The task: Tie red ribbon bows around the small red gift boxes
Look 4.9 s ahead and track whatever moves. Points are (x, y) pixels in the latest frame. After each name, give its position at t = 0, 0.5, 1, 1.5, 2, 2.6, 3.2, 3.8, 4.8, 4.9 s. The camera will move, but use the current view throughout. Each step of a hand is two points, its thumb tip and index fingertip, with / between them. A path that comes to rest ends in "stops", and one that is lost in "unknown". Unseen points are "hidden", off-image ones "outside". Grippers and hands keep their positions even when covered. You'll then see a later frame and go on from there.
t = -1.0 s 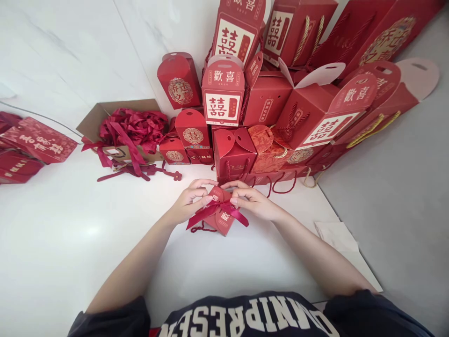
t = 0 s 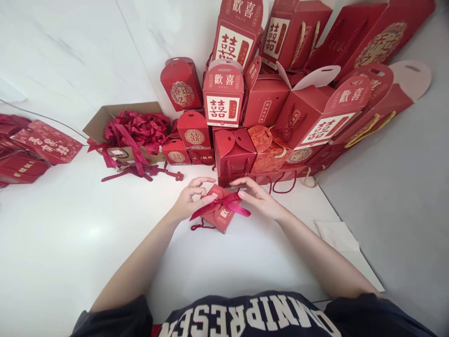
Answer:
left hand: (214, 197)/(203, 206) (221, 200)/(216, 203) (213, 189)/(218, 197) (213, 192)/(209, 204) (222, 202)/(205, 206) (223, 218)/(202, 210) (223, 219)/(204, 207) (216, 203)/(203, 209) stops
right hand: (240, 192)/(235, 188) (239, 212)/(246, 227) (253, 220)/(254, 218) (201, 230)/(194, 222) (226, 232)/(218, 230) (234, 201)/(234, 199) (233, 204)/(238, 212) (235, 204)/(242, 212) (244, 229)/(255, 236) (246, 240)/(253, 241)

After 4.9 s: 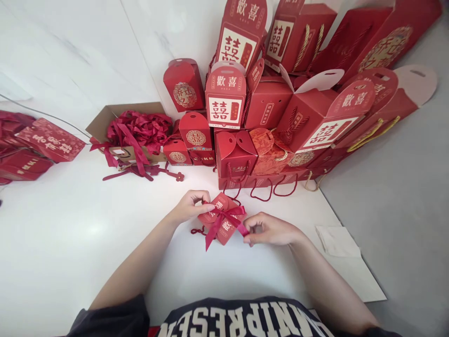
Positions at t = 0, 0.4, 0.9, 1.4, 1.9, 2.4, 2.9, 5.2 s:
small red gift box with ribbon bow: (222, 218) (222, 218) (203, 226) (37, 208) outside stops
small red gift box with cord handles: (235, 154) (235, 154) (235, 154) (235, 154) (235, 154) (235, 154) (235, 154) (206, 206)
long red satin ribbon: hidden hidden hidden hidden hidden (142, 148) (219, 184) (347, 215)
left hand: (215, 206)/(204, 207) (202, 193)/(201, 191) (206, 231)/(190, 188) (62, 202)/outside (133, 160)/(127, 161) (146, 149)/(143, 147) (215, 197)/(223, 190) (180, 181)/(173, 194)
right hand: (245, 243)/(252, 244) (256, 242)/(252, 236) (235, 286)/(214, 262) (234, 283)/(217, 261) (232, 279)/(217, 260) (230, 272)/(217, 256) (221, 207)/(208, 204) (443, 153)/(438, 170)

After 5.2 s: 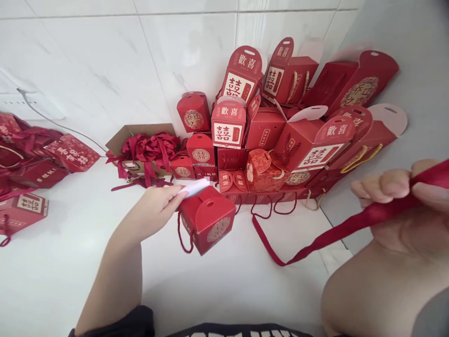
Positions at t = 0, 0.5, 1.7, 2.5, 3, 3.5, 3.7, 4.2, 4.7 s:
small red gift box with cord handles: (208, 219) (200, 224) (203, 227) (203, 227) (199, 228) (200, 230) (201, 227) (205, 228) (213, 229)
long red satin ribbon: (337, 232) (254, 244) (222, 262) (222, 252) (222, 251) (223, 250) (219, 243) (218, 232) (225, 230)
left hand: (187, 194)/(179, 206) (190, 211)/(193, 208) (202, 221)/(207, 225) (195, 222)/(202, 200) (186, 209)/(193, 199) (193, 204)/(189, 213) (180, 189)/(178, 197) (182, 200)/(185, 191) (204, 219)/(193, 224)
right hand: (406, 179)/(406, 194) (235, 228)/(233, 238) (210, 233)/(202, 234) (204, 199)/(211, 196) (200, 207)/(202, 205) (197, 209)/(198, 205) (207, 207)/(210, 208) (226, 229)/(228, 237) (230, 229)/(236, 239)

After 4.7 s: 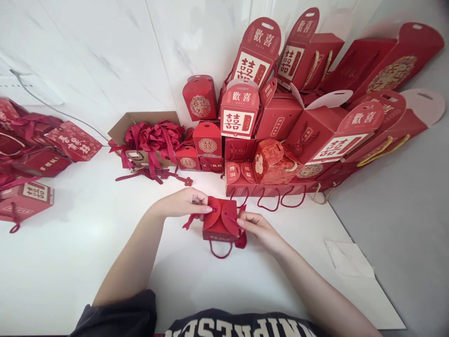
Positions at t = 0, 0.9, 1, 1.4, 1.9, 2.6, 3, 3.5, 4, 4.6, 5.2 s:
small red gift box with cord handles: (221, 220) (221, 221) (221, 221) (221, 221) (221, 221) (221, 221) (226, 225) (228, 226) (233, 225) (236, 224) (237, 226)
long red satin ribbon: (233, 221) (246, 200) (249, 198) (233, 196) (227, 181) (240, 184) (234, 184) (244, 185) (247, 185) (248, 189) (251, 189)
left hand: (212, 210)/(200, 215) (191, 207)/(184, 216) (192, 206)/(197, 208) (220, 173)/(211, 163) (231, 173)/(224, 176) (220, 223)/(236, 194) (224, 229)/(232, 207) (228, 221)/(233, 223) (235, 224)/(238, 223) (228, 227)/(230, 225) (233, 232)/(243, 207)
right hand: (238, 220)/(243, 230) (292, 178)/(298, 178) (297, 172)/(300, 170) (257, 162)/(257, 165) (235, 171)/(229, 173) (253, 168)/(250, 175) (246, 162)/(245, 169) (259, 164)/(260, 171) (262, 164)/(261, 172) (257, 174)/(258, 182) (260, 174)/(261, 183)

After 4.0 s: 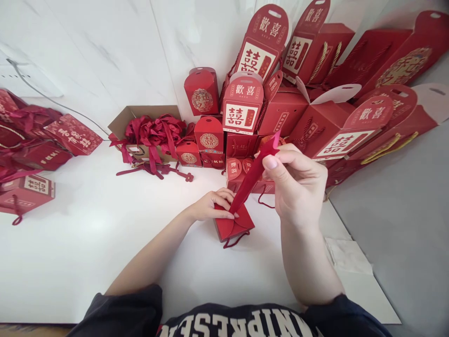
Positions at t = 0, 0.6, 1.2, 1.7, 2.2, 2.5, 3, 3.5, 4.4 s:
long red satin ribbon: (250, 180) (250, 184) (254, 183) (257, 183) (252, 187) (256, 185) (245, 179) (238, 207) (254, 207)
left hand: (235, 220)/(238, 218) (228, 222)/(231, 220) (234, 227)/(244, 203) (237, 217)/(241, 219) stops
right hand: (266, 159)/(264, 167) (260, 169)/(261, 177) (264, 169)/(265, 178) (269, 166)/(270, 175) (260, 172)/(260, 179) (266, 167)/(266, 176) (253, 148)/(249, 157) (249, 206)/(246, 212) (284, 199)/(279, 204)

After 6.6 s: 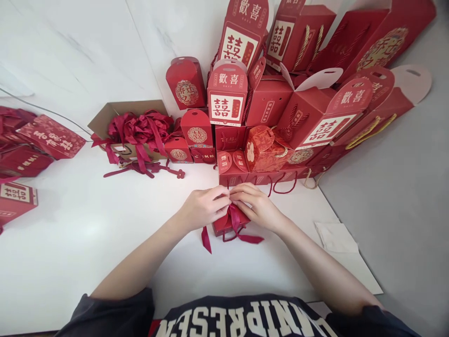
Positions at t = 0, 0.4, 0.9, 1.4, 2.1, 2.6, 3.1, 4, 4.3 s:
long red satin ribbon: (233, 214) (229, 218) (229, 217) (230, 215) (230, 213) (231, 213) (231, 210) (239, 203) (239, 204)
right hand: (237, 201)/(227, 200) (232, 203)/(228, 204) (239, 201)/(233, 196) (236, 204)/(231, 198) (240, 203)/(234, 194) (239, 206)/(234, 196) (240, 201)/(238, 196) (257, 205)/(249, 204) (245, 199)/(247, 206)

